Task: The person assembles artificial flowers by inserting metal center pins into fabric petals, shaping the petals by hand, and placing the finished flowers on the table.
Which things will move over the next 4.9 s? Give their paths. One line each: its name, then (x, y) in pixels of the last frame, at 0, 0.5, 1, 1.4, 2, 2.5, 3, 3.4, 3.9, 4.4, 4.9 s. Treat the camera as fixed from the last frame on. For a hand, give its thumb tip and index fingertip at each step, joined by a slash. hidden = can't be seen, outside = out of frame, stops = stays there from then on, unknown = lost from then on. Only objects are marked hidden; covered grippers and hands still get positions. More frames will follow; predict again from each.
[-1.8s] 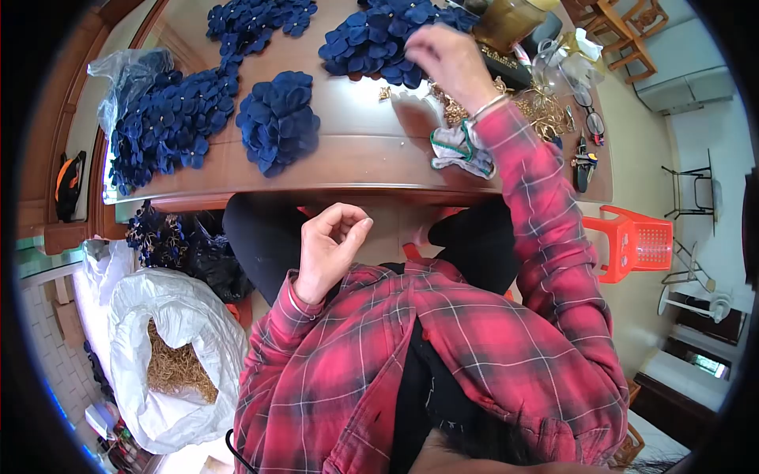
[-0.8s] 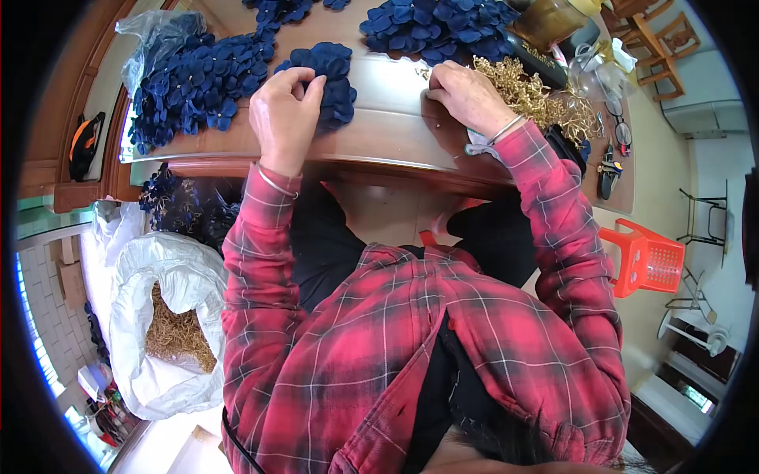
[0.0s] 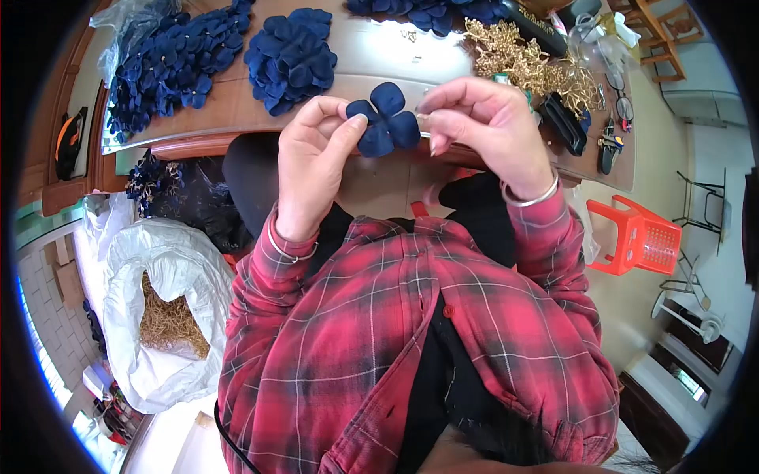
navy four-petal fabric flower: (383, 120) (392, 134) (393, 137) (395, 142) (398, 149) (405, 157) (414, 169) (414, 203) (414, 210) (415, 213) (420, 205)
small gold center pin: (419, 115) (401, 136) (401, 138) (401, 148) (404, 159) hidden hidden hidden hidden hidden hidden
left hand: (354, 118)/(356, 107) (375, 138)/(371, 128) (380, 145)/(377, 131) (394, 158)/(386, 135) (395, 168)/(388, 144) (398, 167)/(395, 146) (397, 179)/(406, 164) (398, 195)/(410, 184) (400, 202)/(411, 192) (406, 208)/(414, 197) (400, 206)/(416, 194)
right hand: (434, 119)/(424, 112) (410, 146)/(404, 135) (410, 146)/(404, 135) (409, 156)/(406, 135) (408, 165)/(402, 124) (412, 168)/(408, 151) (417, 181)/(417, 163) (425, 202)/(424, 189) (431, 207)/(424, 199) (431, 211)/(428, 198) (431, 210)/(431, 196)

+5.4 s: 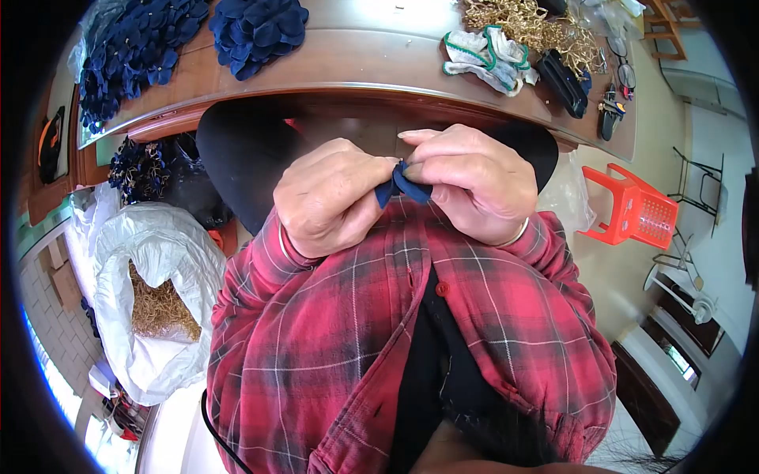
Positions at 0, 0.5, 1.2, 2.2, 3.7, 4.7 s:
navy four-petal fabric flower: (401, 182) (401, 180) (406, 187) (406, 164) (397, 153) (393, 161)
left hand: (376, 182)/(397, 168) (380, 181)/(393, 167) (383, 183)/(397, 165) (390, 181)/(390, 172) (391, 163)/(388, 159) (385, 167)/(386, 161)
right hand: (411, 184)/(413, 171) (412, 179)/(409, 159) (412, 185)/(414, 171) (411, 174)/(413, 163) (411, 161)/(404, 147) (403, 166)/(400, 153)

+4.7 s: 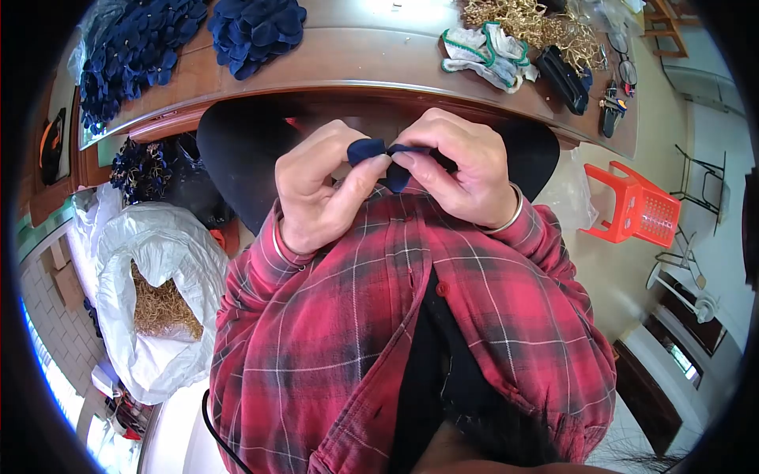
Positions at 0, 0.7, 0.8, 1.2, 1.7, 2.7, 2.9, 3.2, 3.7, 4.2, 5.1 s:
navy four-petal fabric flower: (390, 159) (379, 142) (376, 140) (368, 128) (373, 128) (386, 137) (391, 144) (394, 145) (391, 146) (393, 147) (395, 155)
small gold center pin: (389, 155) (378, 143) (375, 141) (365, 131) (370, 133) (385, 131) hidden hidden hidden hidden (399, 142)
left hand: (383, 165)/(384, 158) (369, 152)/(369, 142) (364, 148)/(367, 139) (352, 135)/(362, 124) (355, 135)/(367, 115) (383, 140)/(385, 128) (389, 143)/(392, 127) (394, 152)/(396, 132) (389, 148)/(395, 125) (390, 153)/(393, 138) (384, 163)/(387, 138)
right hand: (401, 163)/(397, 150) (405, 146)/(401, 145) (414, 134)/(411, 136) (480, 73)/(476, 56) (438, 115)/(432, 86) (399, 130)/(404, 132) (401, 129)/(408, 129) (401, 127)/(413, 133) (404, 140)/(417, 145) (407, 134)/(416, 136) (415, 158)/(412, 147)

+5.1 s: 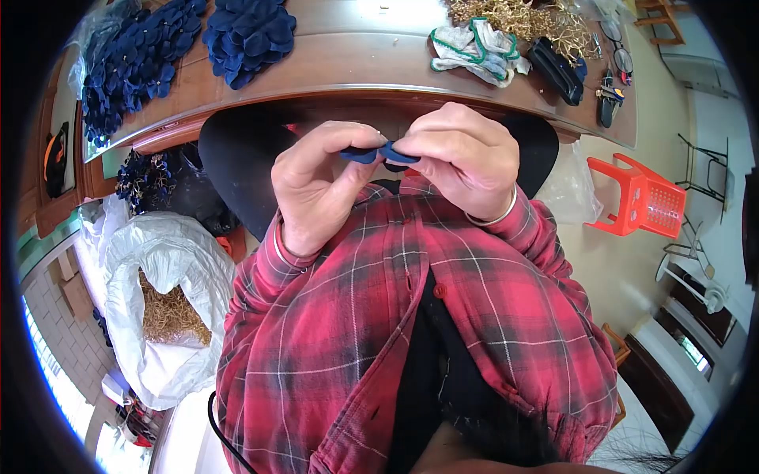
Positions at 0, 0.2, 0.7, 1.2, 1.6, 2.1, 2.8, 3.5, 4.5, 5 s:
navy four-petal fabric flower: (383, 154) (379, 157) (387, 147) (381, 141) (337, 51) hidden hidden hidden hidden hidden
small gold center pin: (387, 141) (385, 143) (385, 135) (377, 121) (334, 37) hidden hidden hidden hidden hidden
navy four-petal fabric flower: hidden hidden hidden hidden hidden hidden hidden (243, 34) (360, 86) (344, 75)
small gold center pin: hidden hidden hidden hidden hidden hidden hidden (388, 16) (380, 86) (397, 27)
left hand: (374, 162)/(374, 138) (373, 166)/(375, 140) (376, 161)/(372, 132) (362, 140)/(363, 120) (327, 53)/(332, 46) unknown
right hand: (402, 155)/(398, 145) (404, 161)/(394, 149) (403, 157)/(400, 139) (397, 140)/(393, 127) (413, 94)/(410, 91) (442, 111)/(441, 105) (391, 2)/outside (394, 20)/(393, 18) (391, 89)/(383, 80) (417, 71)/(412, 62)

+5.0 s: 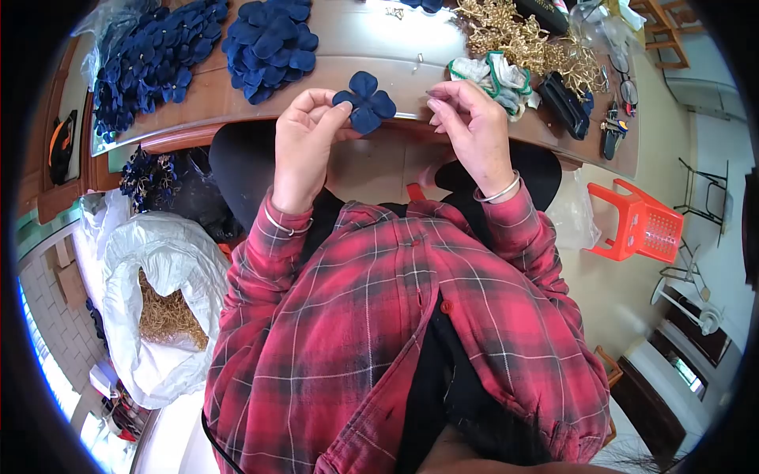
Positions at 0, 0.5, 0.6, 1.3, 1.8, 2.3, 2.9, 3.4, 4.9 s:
navy four-petal fabric flower: (364, 102) (366, 103) (365, 103) (384, 115) (376, 113) (373, 117) (370, 122) (381, 131) (380, 140)
small gold center pin: (419, 58) (415, 56) (416, 57) (413, 114) hidden hidden hidden hidden hidden
small gold center pin: hidden hidden hidden hidden hidden hidden (406, 111) (395, 132) (390, 142)
left hand: (344, 106)/(341, 97) (344, 108)/(342, 98) (345, 109)/(343, 99) (361, 123)/(362, 111) (355, 121)/(356, 110) unknown
right hand: (435, 103)/(430, 94) (424, 56)/(426, 48) (426, 54)/(428, 50) (422, 121)/(416, 113) (427, 45)/(428, 37) (389, 14)/(393, 7) (413, 109)/(398, 104) (401, 139)/(395, 125) (396, 151)/(393, 138)

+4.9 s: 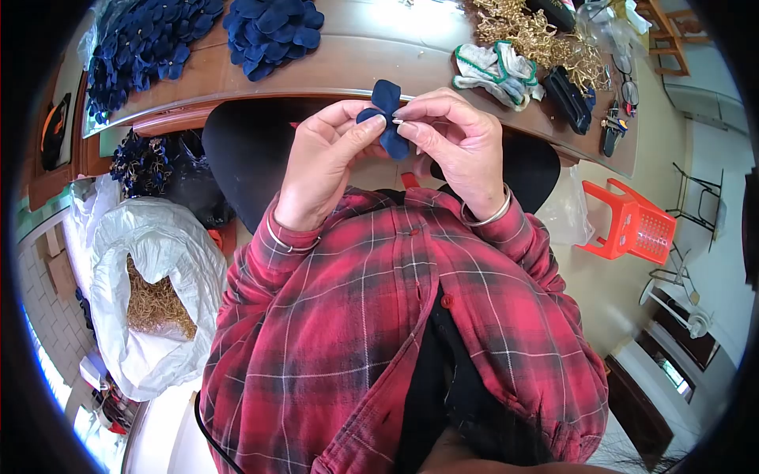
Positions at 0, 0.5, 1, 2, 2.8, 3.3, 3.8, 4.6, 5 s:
navy four-petal fabric flower: (387, 120) (390, 125) (397, 139) (407, 190) (411, 199) (402, 201) (400, 200) (413, 212) (413, 212)
small gold center pin: (397, 121) (399, 127) (402, 133) hidden hidden (406, 180) (408, 178) (419, 185) (419, 187)
left hand: (376, 118)/(383, 109) (381, 133)/(387, 118) (389, 149)/(395, 129) (389, 188)/(398, 177) (392, 188)/(405, 175) (397, 196)/(404, 183) (393, 203)/(401, 185) (396, 204)/(415, 188) (396, 207)/(414, 194)
right hand: (403, 131)/(400, 118) (404, 134)/(402, 116) (411, 152)/(410, 133) (425, 185)/(420, 182) (429, 193)/(422, 188) (417, 205)/(411, 198) (417, 202)/(414, 196) (423, 201)/(428, 188) (421, 204)/(426, 197)

